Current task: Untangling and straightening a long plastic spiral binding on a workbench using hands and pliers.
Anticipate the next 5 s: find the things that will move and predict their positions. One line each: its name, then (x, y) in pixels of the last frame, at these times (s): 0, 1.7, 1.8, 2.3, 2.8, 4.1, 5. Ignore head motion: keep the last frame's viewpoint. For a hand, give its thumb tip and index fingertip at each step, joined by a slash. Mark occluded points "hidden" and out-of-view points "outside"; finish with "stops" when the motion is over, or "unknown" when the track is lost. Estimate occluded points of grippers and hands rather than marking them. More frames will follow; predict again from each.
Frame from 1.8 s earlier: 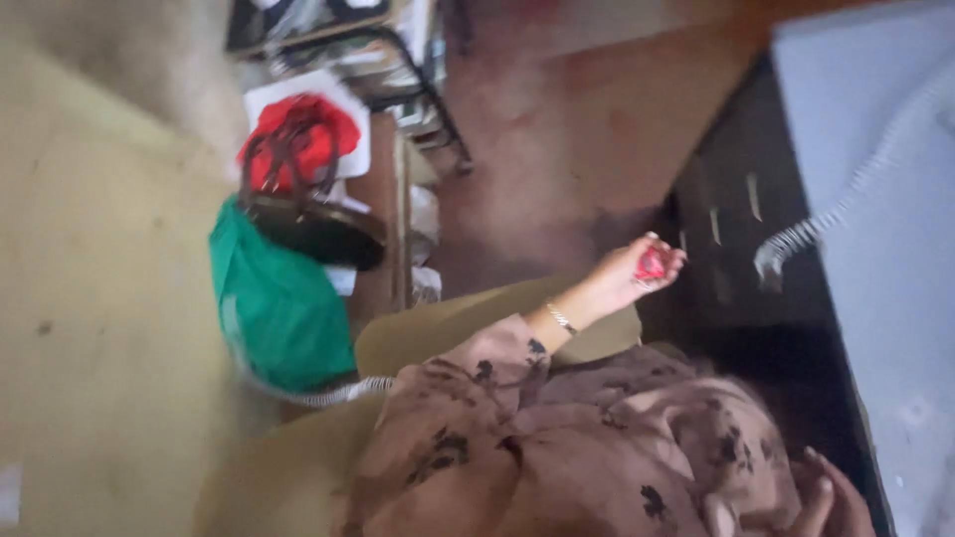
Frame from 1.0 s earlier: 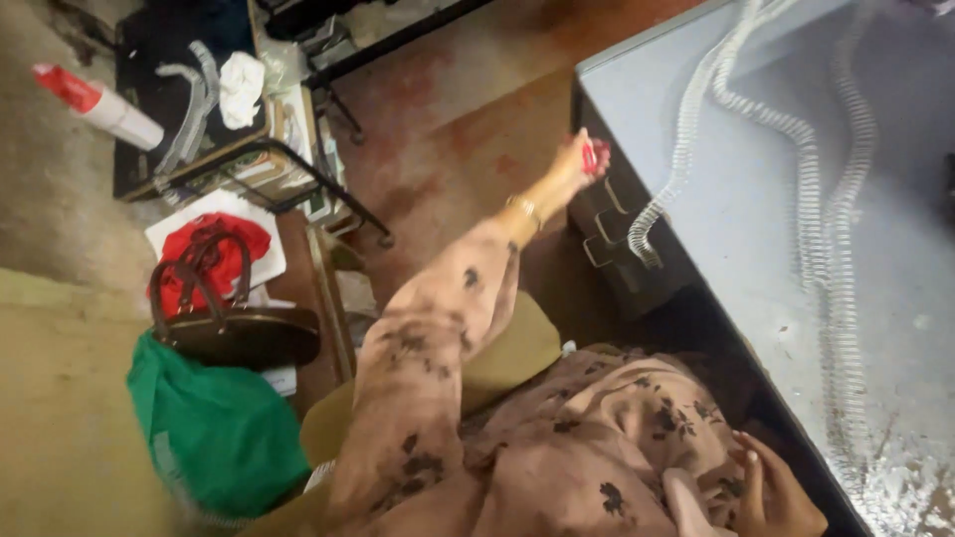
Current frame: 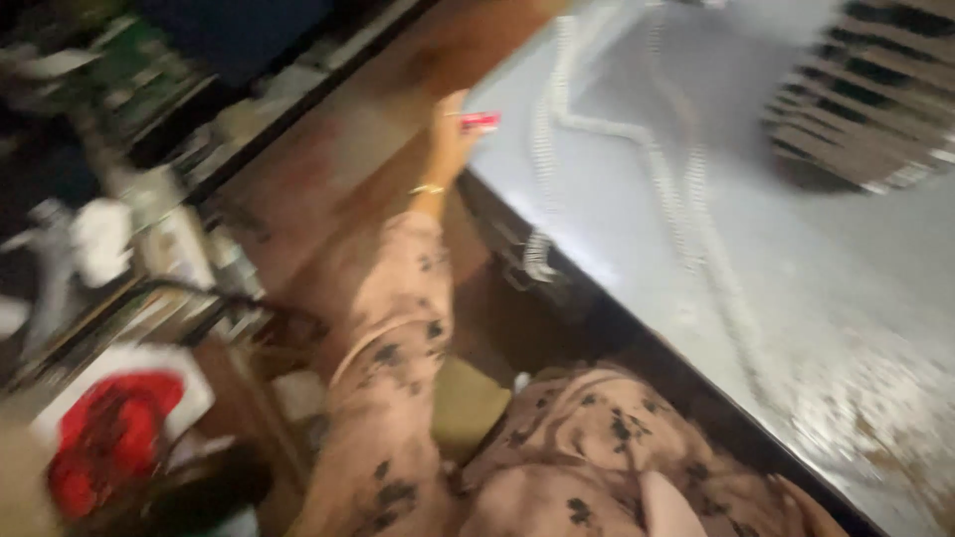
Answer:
crumpled white tissue: hidden hidden outside (794, 476) (773, 493) (785, 517) outside
left hand: (482, 125)/(465, 89) (690, 373)/(700, 356) (789, 469)/(806, 441) (810, 482)/(809, 448) (785, 506)/(792, 473) (745, 500)/(754, 474) outside

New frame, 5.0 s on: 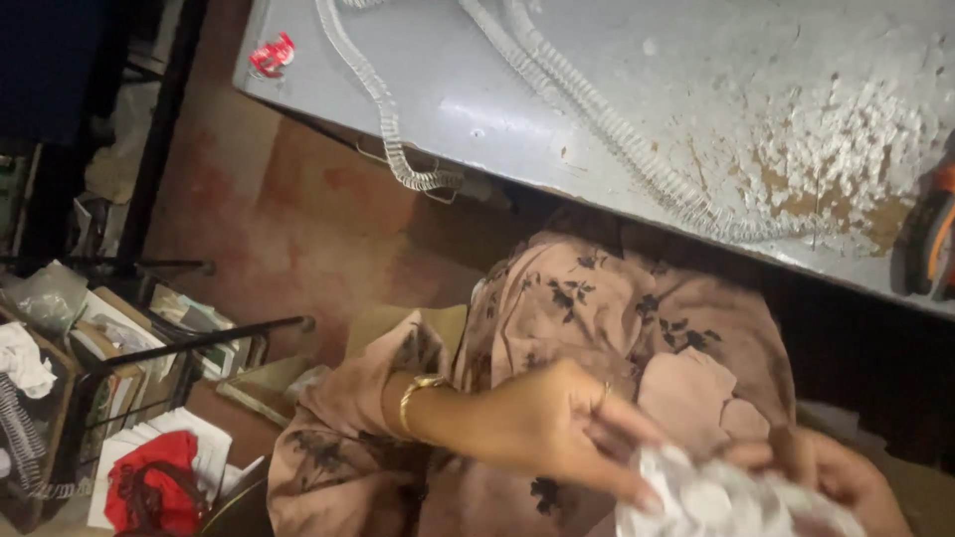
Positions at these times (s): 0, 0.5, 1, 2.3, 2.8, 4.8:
crumpled white tissue: (731, 504) (758, 508) (778, 511) (712, 283) (687, 303) hidden
left hand: (637, 509)/(676, 456) outside/(689, 531) (652, 523)/(704, 476) (695, 284)/(737, 256) (666, 261)/(685, 300) (560, 178)/(583, 161)

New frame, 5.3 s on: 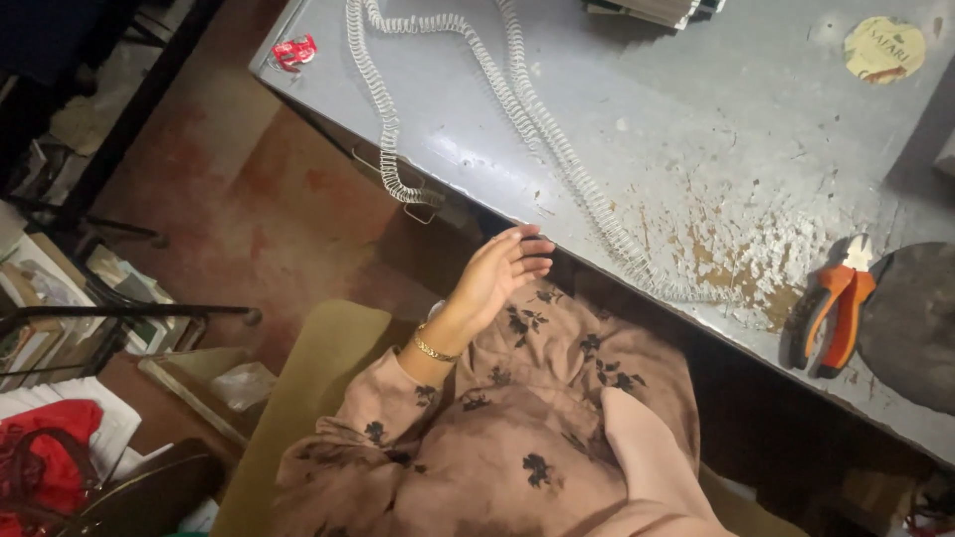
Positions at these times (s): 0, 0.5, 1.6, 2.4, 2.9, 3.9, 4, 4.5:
long white spiral binding: (552, 134) (552, 134) (552, 134) (583, 134) stops
left hand: (515, 235)/(535, 226) (514, 238)/(533, 231) (606, 278)/(616, 287) (629, 254)/(614, 236) (631, 253)/(617, 234) (637, 264)/(622, 242) stops

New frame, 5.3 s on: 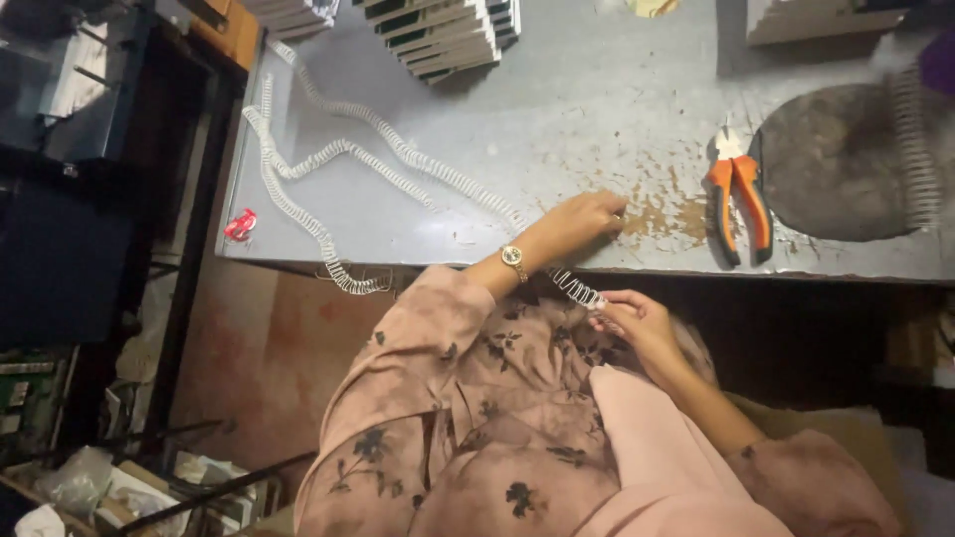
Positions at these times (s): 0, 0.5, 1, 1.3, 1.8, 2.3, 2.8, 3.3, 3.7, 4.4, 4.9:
thin short wire piece: (638, 230) (647, 225) (784, 146) (785, 124) (790, 109) hidden hidden hidden hidden hidden hidden
left hand: (618, 239)/(605, 238) (627, 229)/(629, 226) (785, 150)/(778, 138) (789, 134)/(782, 125) (782, 135)/(782, 130) (774, 143)/(777, 140) (673, 188)/(663, 155) (533, 261)/(532, 250) (533, 248)/(533, 237) (540, 250)/(535, 239) (544, 257)/(537, 245)
right hand: (597, 305)/(598, 293) (593, 309)/(594, 295) (587, 303)/(589, 292) (583, 305)/(583, 291) (582, 305)/(584, 286) (583, 309)/(583, 302) (583, 311)/(583, 297) (586, 314)/(578, 301) (579, 324)/(574, 293) (584, 313)/(580, 294) (594, 314)/(590, 301)

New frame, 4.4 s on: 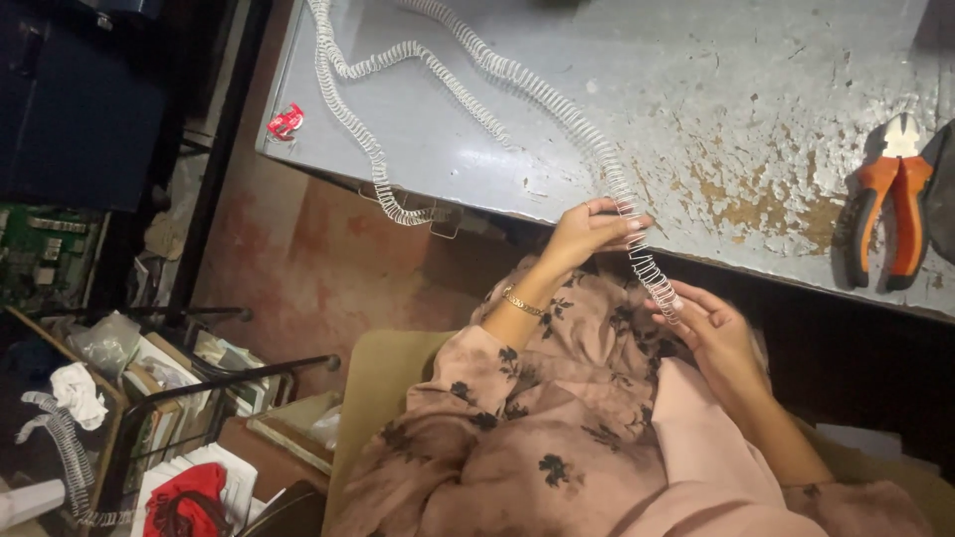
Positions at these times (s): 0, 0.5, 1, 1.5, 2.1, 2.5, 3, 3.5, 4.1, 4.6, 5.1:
left hand: (638, 224)/(627, 207) (640, 233)/(631, 215) (645, 249)/(632, 231) (648, 251)/(637, 234) (656, 258)/(641, 240) (660, 256)/(644, 238) (658, 258)/(644, 236) (657, 257)/(645, 234) stops

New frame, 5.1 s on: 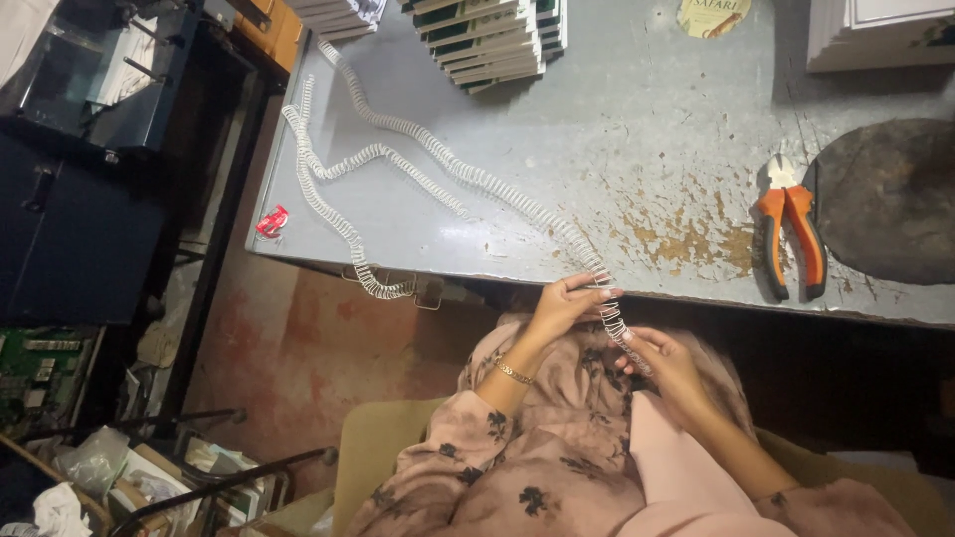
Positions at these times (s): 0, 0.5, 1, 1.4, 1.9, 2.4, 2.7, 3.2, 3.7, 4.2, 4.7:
left hand: (608, 294)/(603, 277) (609, 294)/(604, 276) (608, 294)/(601, 277) (608, 294)/(601, 278) (607, 295)/(602, 277) (609, 295)/(604, 276) (609, 296)/(604, 277) (609, 295)/(605, 278) (609, 296)/(606, 277) (606, 287)/(606, 273) (633, 321)/(619, 292)
right hand: (625, 338)/(623, 332) (625, 338)/(623, 332) (625, 339)/(622, 332) (626, 340)/(623, 333) (626, 340)/(623, 333) (626, 338)/(624, 332) (628, 340)/(626, 332) (627, 337)/(623, 332) (627, 337)/(623, 331) (638, 330)/(630, 322) (644, 331)/(632, 312)

